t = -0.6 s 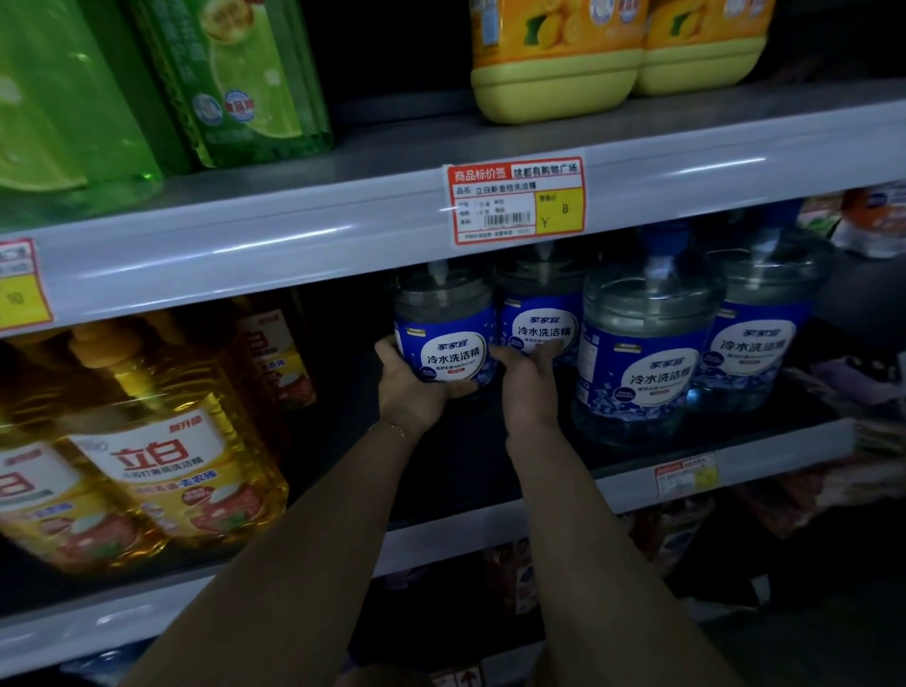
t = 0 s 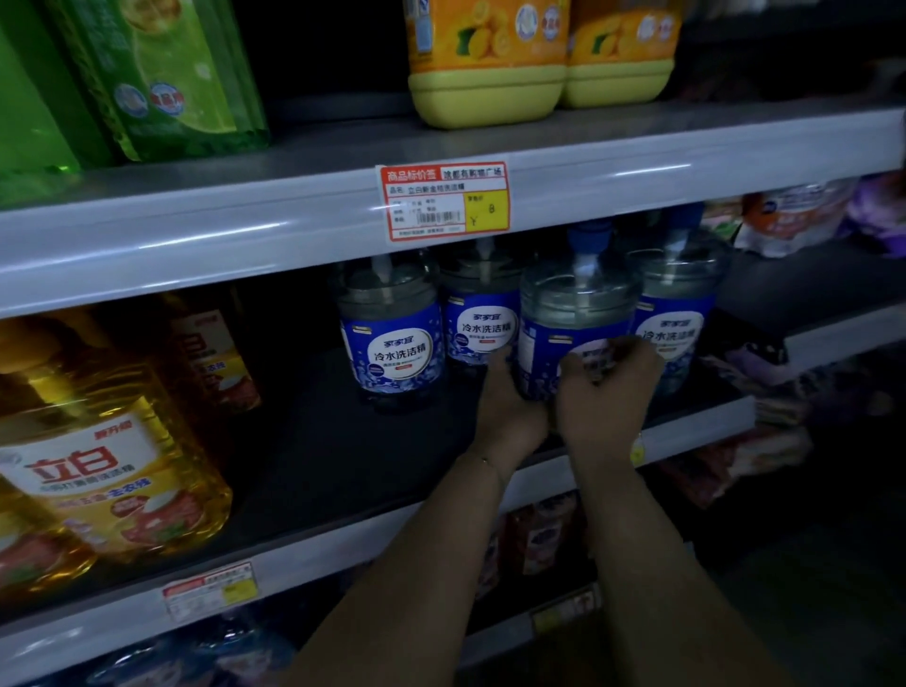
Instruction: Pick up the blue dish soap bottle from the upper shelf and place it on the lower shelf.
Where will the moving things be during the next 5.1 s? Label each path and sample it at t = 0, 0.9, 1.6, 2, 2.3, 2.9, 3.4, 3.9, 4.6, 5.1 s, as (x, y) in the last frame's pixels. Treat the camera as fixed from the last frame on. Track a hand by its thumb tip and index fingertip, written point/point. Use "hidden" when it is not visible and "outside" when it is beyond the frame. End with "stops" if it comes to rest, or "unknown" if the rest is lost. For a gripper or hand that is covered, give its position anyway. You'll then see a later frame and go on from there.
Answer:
clear dish soap pump bottle with blue label: (392, 334) (392, 334) (392, 334) (392, 334) (392, 334) (392, 334) (392, 334) (386, 316) (478, 349) (505, 349)
clear dish soap pump bottle with blue label: (576, 329) (432, 353) (432, 354) (476, 347) (515, 343) (580, 327) (605, 327) stops
clear dish soap pump bottle with blue label: (671, 305) (664, 309) (653, 308) (614, 331) (627, 322) (676, 307) (707, 299) (704, 307) stops
left hand: (563, 391)/(527, 345) (491, 397)/(388, 355) (492, 398)/(387, 354) (518, 394)/(440, 340) (538, 396)/(469, 331) (589, 384)/(517, 318) (606, 404)/(562, 330) (425, 349)/(346, 324) (488, 399)/(459, 342) (488, 419)/(464, 378)
right hand: (565, 355)/(596, 342) (570, 339)/(630, 328) (597, 324)/(700, 279) (570, 356)/(645, 288) (582, 342)/(671, 279) (629, 327)/(730, 277) (662, 365)/(698, 342) (474, 403)/(477, 375) (483, 383)/(493, 378) (478, 403)/(490, 363)

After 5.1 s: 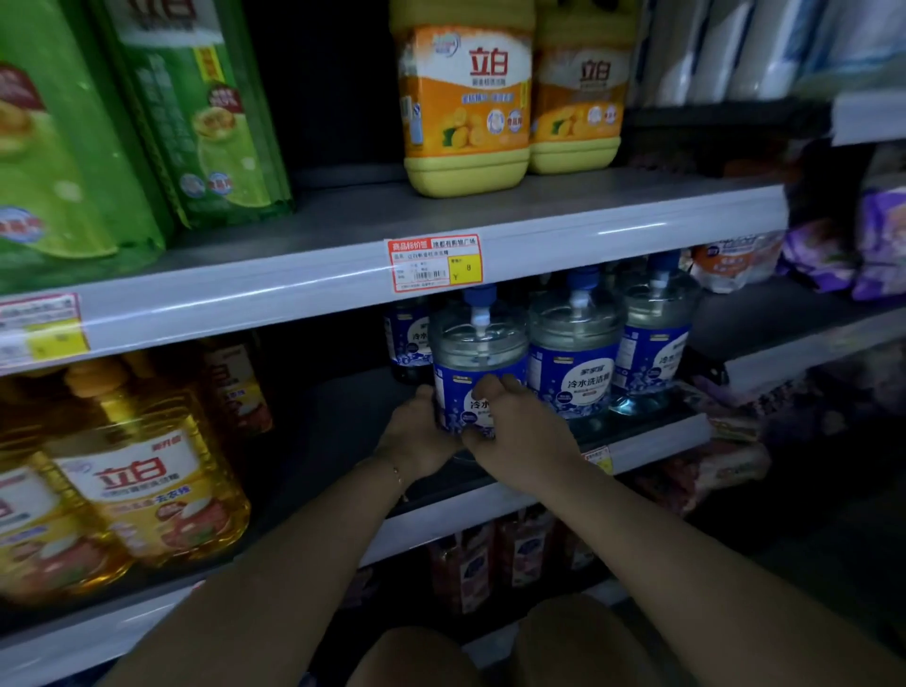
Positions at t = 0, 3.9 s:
right hand: (463, 419)/(473, 385) (384, 410)/(384, 394)

